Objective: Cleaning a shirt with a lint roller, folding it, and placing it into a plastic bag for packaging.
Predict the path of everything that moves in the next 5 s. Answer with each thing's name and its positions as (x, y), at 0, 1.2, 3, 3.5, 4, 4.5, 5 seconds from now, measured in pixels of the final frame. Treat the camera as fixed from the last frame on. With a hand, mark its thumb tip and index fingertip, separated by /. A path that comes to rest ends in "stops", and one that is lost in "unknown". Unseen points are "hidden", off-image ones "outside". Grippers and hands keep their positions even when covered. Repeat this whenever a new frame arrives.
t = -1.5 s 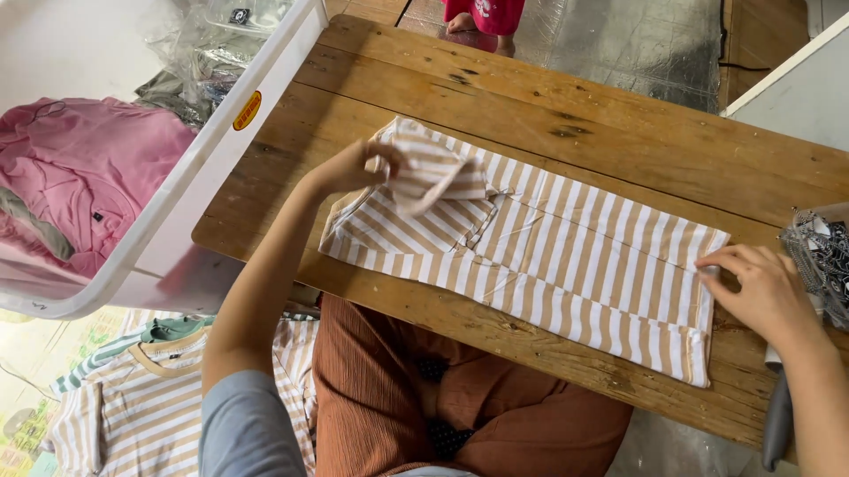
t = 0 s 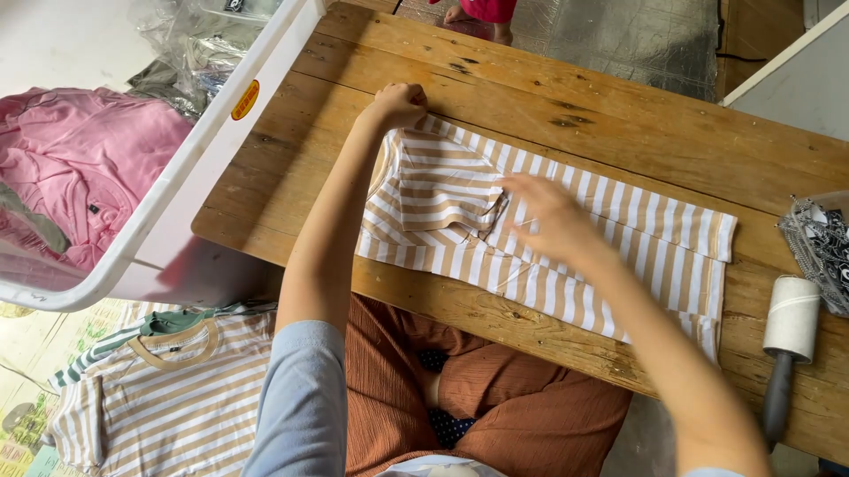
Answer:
beige and white striped T-shirt: (537, 238) (536, 228) (559, 225) (486, 222) (458, 201) (458, 201) (465, 193)
left hand: (417, 112)/(421, 110) (501, 176)/(500, 136) (732, 328)/(772, 307) (471, 199)/(475, 171) (378, 226)/(360, 214) (422, 218)/(407, 182) (481, 230)/(454, 215)
right hand: (513, 222)/(507, 176) (652, 208)/(686, 193) (747, 161)/(743, 152) unknown

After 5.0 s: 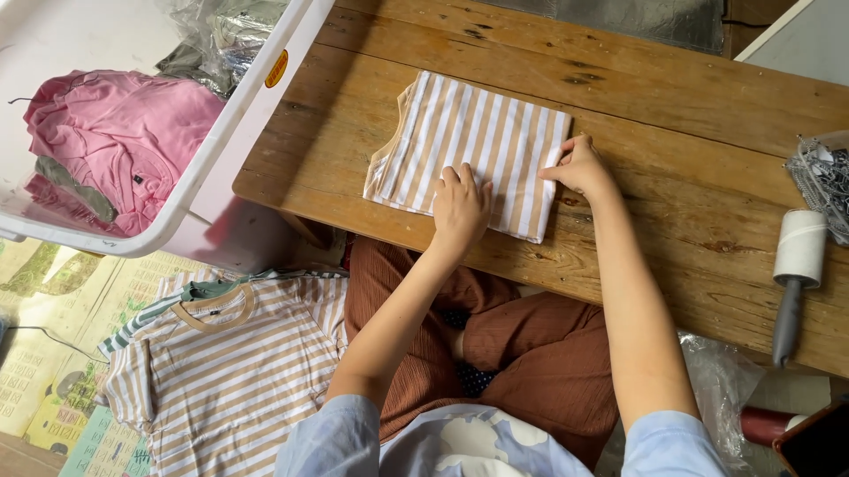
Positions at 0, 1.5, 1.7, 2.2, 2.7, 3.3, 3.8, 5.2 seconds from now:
beige and white striped T-shirt: (475, 154) (553, 163) (549, 171) (556, 179) (555, 179) (555, 179) (555, 179) (543, 199)
left hand: (492, 184)/(465, 172) (453, 75)/(501, 81) (449, 76)/(487, 77) (510, 219)/(505, 169) stops
right hand: (543, 171)/(565, 150) (608, 213)/(625, 185) (612, 227)/(631, 194) (615, 256)/(631, 212) (812, 142)/(821, 130) (841, 108)/(838, 99) outside (565, 125)/(561, 122)

